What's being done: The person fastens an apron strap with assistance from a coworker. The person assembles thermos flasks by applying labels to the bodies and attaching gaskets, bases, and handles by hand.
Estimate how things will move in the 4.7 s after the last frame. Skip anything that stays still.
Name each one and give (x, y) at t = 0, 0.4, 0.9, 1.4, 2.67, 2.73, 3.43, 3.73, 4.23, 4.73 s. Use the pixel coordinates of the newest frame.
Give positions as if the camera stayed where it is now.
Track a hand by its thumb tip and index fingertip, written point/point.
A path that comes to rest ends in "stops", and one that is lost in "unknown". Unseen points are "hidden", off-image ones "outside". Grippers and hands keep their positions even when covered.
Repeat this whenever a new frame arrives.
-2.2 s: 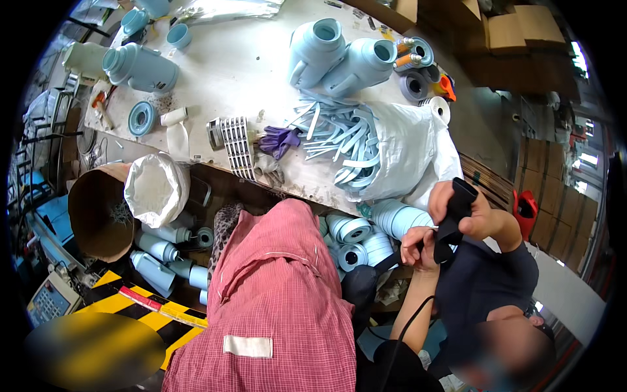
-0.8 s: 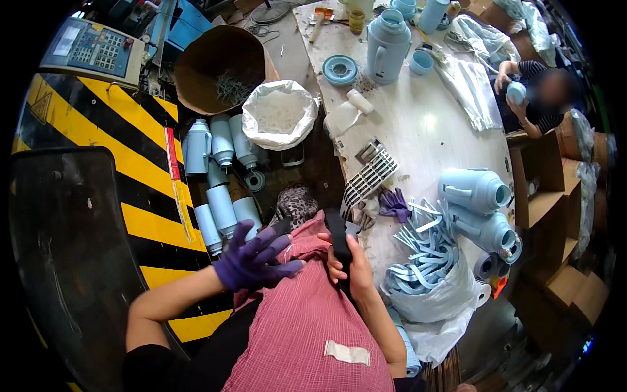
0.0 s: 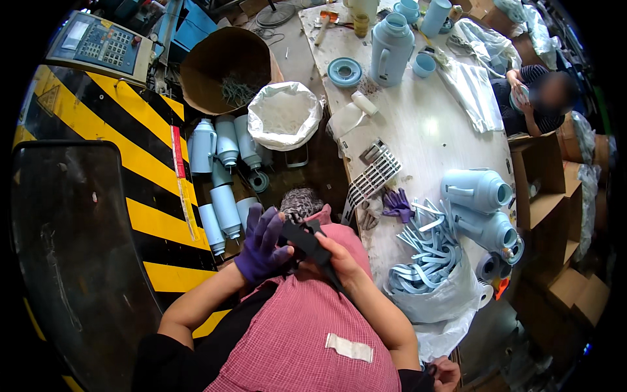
black strap with buckle: (308, 243) (355, 220) (386, 235) (403, 245) (361, 249) (360, 249) (356, 243) (355, 243) (359, 241) (361, 259)
left hand: (291, 249)/(292, 241) (272, 255)/(292, 241) (316, 238)/(324, 242) (352, 228)/(354, 231) (351, 240)/(351, 243) (355, 239)/(352, 242) (351, 233)/(360, 236) (358, 233)/(355, 237) (343, 237)/(342, 233) (361, 251)/(353, 257)
right hand: (316, 235)/(295, 236) (362, 229)/(343, 237) (375, 230)/(370, 223) (404, 239)/(390, 234) (378, 243)/(359, 259) (379, 242)/(361, 260) (384, 237)/(366, 246) (383, 261)/(375, 245) (383, 298)/(386, 281) (401, 290)/(398, 279)

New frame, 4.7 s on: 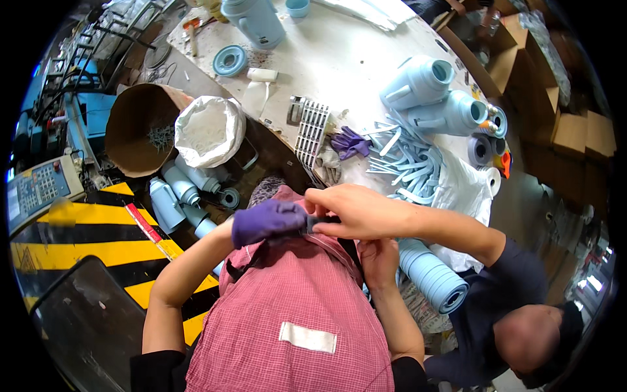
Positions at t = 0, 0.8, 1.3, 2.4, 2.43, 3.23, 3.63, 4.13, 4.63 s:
black strap with buckle: (312, 224) (362, 257) (350, 253) hidden hidden hidden hidden hidden hidden
left hand: (303, 219)/(305, 227) (361, 275)/(350, 259) (354, 268)/(341, 249) (351, 258)/(340, 248) (351, 258)/(339, 247) (327, 272)/(319, 252) (322, 276)/(313, 258) (323, 273)/(311, 257) (333, 275)/(320, 255)
right hand: (378, 230)/(368, 221) (412, 255)/(400, 257) (387, 257)/(383, 252) (347, 243)/(345, 233) (347, 239)/(344, 230) (333, 249)/(322, 231) (332, 253)/(332, 241) (332, 252)/(326, 240) (339, 251)/(332, 240)

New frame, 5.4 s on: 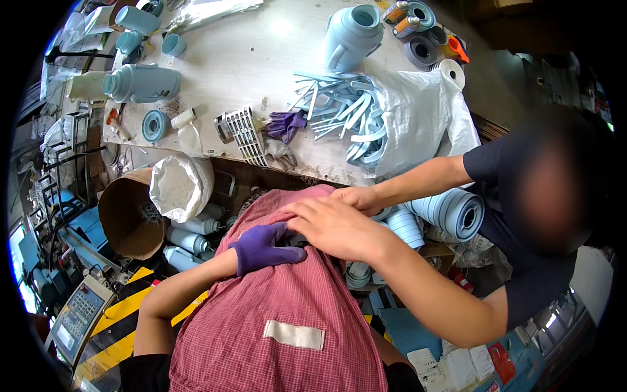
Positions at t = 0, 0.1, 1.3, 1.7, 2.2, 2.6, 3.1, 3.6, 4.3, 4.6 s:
black strap with buckle: (296, 239) (309, 231) (302, 216) (301, 225) (309, 234) (311, 234) (321, 241) (315, 244) (305, 236) (296, 246)
left hand: (299, 257)/(297, 240) (303, 256)/(302, 240) (289, 237)/(296, 232) (290, 247)/(297, 237) (297, 253)/(300, 244) (301, 254)/(306, 243) (295, 249)/(301, 240) (297, 253)/(304, 244) (288, 254)/(293, 243) (295, 258)/(298, 247)
right hand: (305, 234)/(292, 224) (335, 266)/(327, 259) (358, 260)/(350, 265) (350, 257)/(342, 260) (347, 255)/(337, 255) (352, 252)/(342, 251) (352, 255)/(342, 254) (361, 254)/(350, 256) (369, 249)/(369, 265) (334, 264)/(330, 261)

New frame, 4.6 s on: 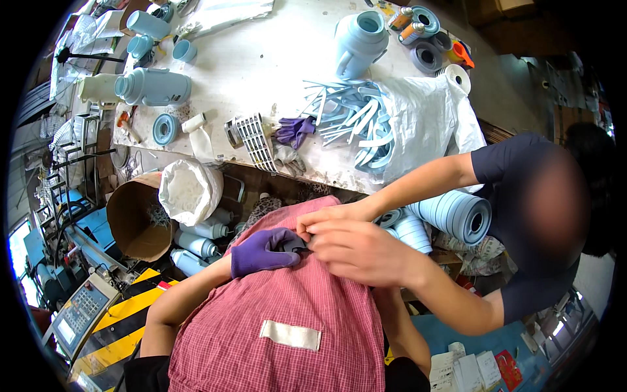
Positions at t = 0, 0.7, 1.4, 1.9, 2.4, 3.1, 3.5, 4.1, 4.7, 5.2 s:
black strap with buckle: (302, 247) hidden hidden (310, 223) (298, 229) hidden hidden hidden hidden hidden
left hand: (300, 258)/(304, 248) (297, 246)/(299, 238) (296, 245)/(292, 234) (301, 252)/(294, 240) (298, 257)/(294, 238) (284, 249)/(288, 234) (281, 241)/(288, 221) (284, 236)/(292, 225) (289, 239)/(298, 226) (295, 236)/(303, 226)
right hand: (340, 264)/(336, 261) (296, 248)/(298, 243) (294, 248)/(297, 245) (304, 253)/(307, 250) (305, 258)/(309, 255) (301, 243)/(296, 225) (302, 234)/(291, 216) (310, 212)/(299, 207) (295, 229)/(298, 229) (303, 227)/(307, 224)

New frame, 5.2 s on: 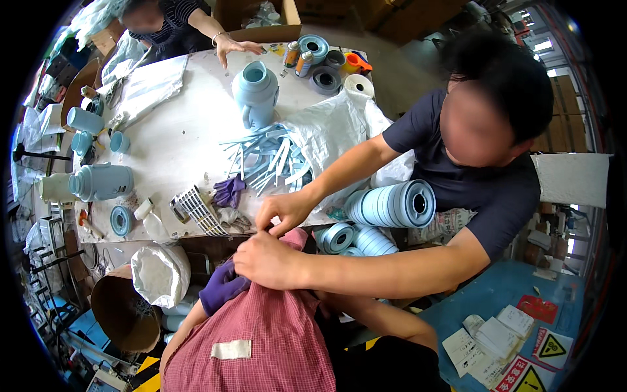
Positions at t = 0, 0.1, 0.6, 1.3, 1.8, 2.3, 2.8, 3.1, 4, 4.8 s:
left hand: (246, 280)/(251, 270) (248, 281)/(253, 272) (257, 285)/(262, 266) (260, 270)/(264, 267) (269, 276)/(268, 272) (267, 289)/(267, 278) (270, 292)/(268, 278) (270, 297)/(268, 282) (267, 302)/(263, 287) (266, 305)/(266, 288)
right hand: (247, 270)/(251, 266) (247, 273)/(249, 271) (262, 263)/(265, 259) (310, 288)/(301, 273) (299, 272)/(283, 265) (248, 281)/(256, 275) (253, 284)/(267, 277) (265, 286)/(268, 284) (267, 289)/(267, 289) (270, 299)/(274, 296)

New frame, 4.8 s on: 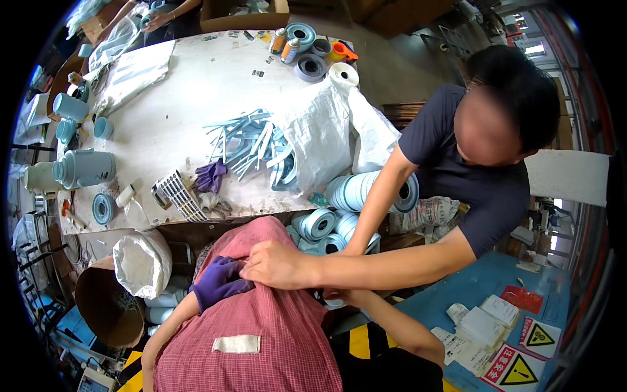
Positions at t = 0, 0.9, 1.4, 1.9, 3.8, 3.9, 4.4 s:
black strap with buckle: hidden (258, 286) (273, 283) (271, 281) (259, 285) (258, 284) (289, 272)
left hand: (248, 287)/(247, 270) (213, 284)/(217, 260) (254, 314)/(266, 312) (254, 316)/(266, 308) (236, 259)/(237, 255) (227, 265)/(228, 260) (268, 269)/(269, 264)
right hand: (252, 280)/(256, 277) (341, 241)/(340, 263) (357, 233)/(353, 254) (357, 235)/(354, 256) (304, 297)/(294, 282) (300, 294)/(292, 279) (301, 282)/(292, 263)

